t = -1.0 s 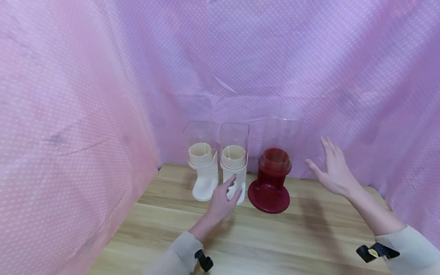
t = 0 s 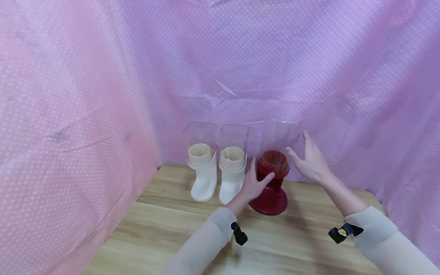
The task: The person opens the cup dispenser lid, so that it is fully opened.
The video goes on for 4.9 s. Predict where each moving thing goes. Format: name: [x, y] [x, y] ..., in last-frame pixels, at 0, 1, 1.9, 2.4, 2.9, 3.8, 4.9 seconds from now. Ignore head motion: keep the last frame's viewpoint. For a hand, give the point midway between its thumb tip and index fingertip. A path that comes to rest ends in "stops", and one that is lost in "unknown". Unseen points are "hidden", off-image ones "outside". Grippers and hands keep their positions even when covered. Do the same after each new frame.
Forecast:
dark red cup dispenser base: [271, 184] [271, 188] [274, 215] [269, 226] [268, 229] stops
clear round dispenser lid: [279, 144] [282, 147] [291, 164] [283, 175] [283, 180] [279, 178] [279, 179]
left hand: [263, 165] [274, 166] [271, 189] [267, 204] [263, 206] [260, 205] [256, 206]
right hand: [297, 139] [287, 149] [294, 175] [286, 187] [286, 192] [282, 190] [284, 196]

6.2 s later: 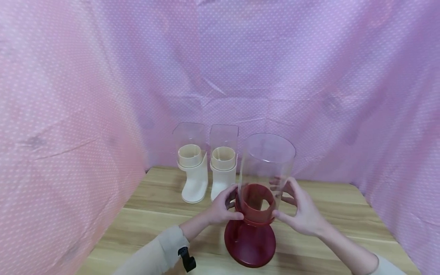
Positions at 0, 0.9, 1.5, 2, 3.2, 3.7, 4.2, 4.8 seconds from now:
left hand: [245, 201] [247, 204] [249, 206] stops
right hand: [272, 198] [270, 196] [267, 196] [270, 196] [266, 169] [265, 173] [267, 166] [268, 159]

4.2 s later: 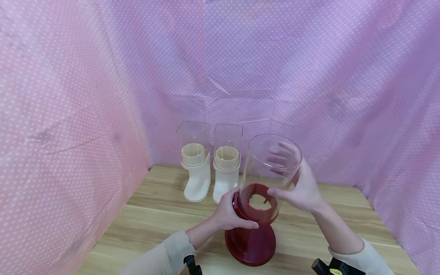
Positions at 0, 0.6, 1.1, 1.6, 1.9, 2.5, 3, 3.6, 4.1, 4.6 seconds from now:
clear round dispenser lid: [268, 176] [269, 173] [269, 176] [278, 168] [291, 161] [311, 150] [313, 151] [315, 160] [310, 171] [308, 177]
right hand: [274, 168] [275, 162] [276, 168] [286, 156] [300, 145] [322, 138] [324, 144] [323, 152] [319, 160] [316, 165]

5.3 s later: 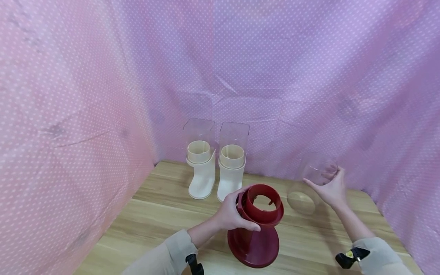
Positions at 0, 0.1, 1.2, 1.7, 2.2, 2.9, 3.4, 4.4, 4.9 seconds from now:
dark red cup dispenser base: [256, 225] [257, 225] [260, 224] [262, 225] [263, 225] [262, 217] [262, 214] [271, 184] [269, 183]
left hand: [258, 210] [258, 209] [262, 196] [269, 199] [271, 193] [270, 192] [272, 191] [280, 160] [278, 160]

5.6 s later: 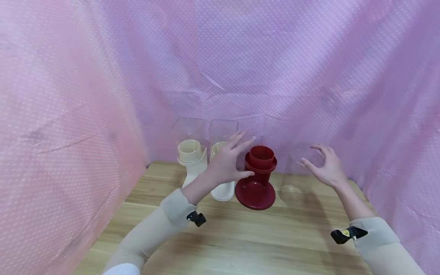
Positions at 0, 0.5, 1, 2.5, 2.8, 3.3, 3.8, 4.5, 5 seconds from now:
cream cup dispenser with clear square lid: [222, 158] [222, 158] [222, 158] [222, 160] [225, 165] [240, 175] [250, 184] [254, 196] [255, 199]
left hand: [253, 156] [220, 141] [215, 137] [216, 139] [218, 142] [230, 155] [242, 167] [246, 178] [247, 183]
right hand: [307, 154] [279, 139] [248, 135] [234, 141] [239, 144] [257, 156] [268, 169] [272, 181] [274, 184]

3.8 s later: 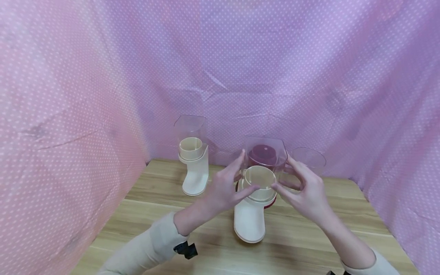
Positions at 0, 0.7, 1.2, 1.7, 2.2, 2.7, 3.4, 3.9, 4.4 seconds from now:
cream cup dispenser with clear square lid: [258, 188] [262, 199] [264, 203] [263, 203] [262, 202] [263, 204] [266, 205] [266, 205] [269, 205]
left hand: [250, 170] [255, 182] [256, 187] [251, 185] [247, 174] [248, 182] [251, 187] [252, 189] [257, 195]
right hand: [277, 172] [281, 184] [284, 188] [284, 188] [284, 179] stops

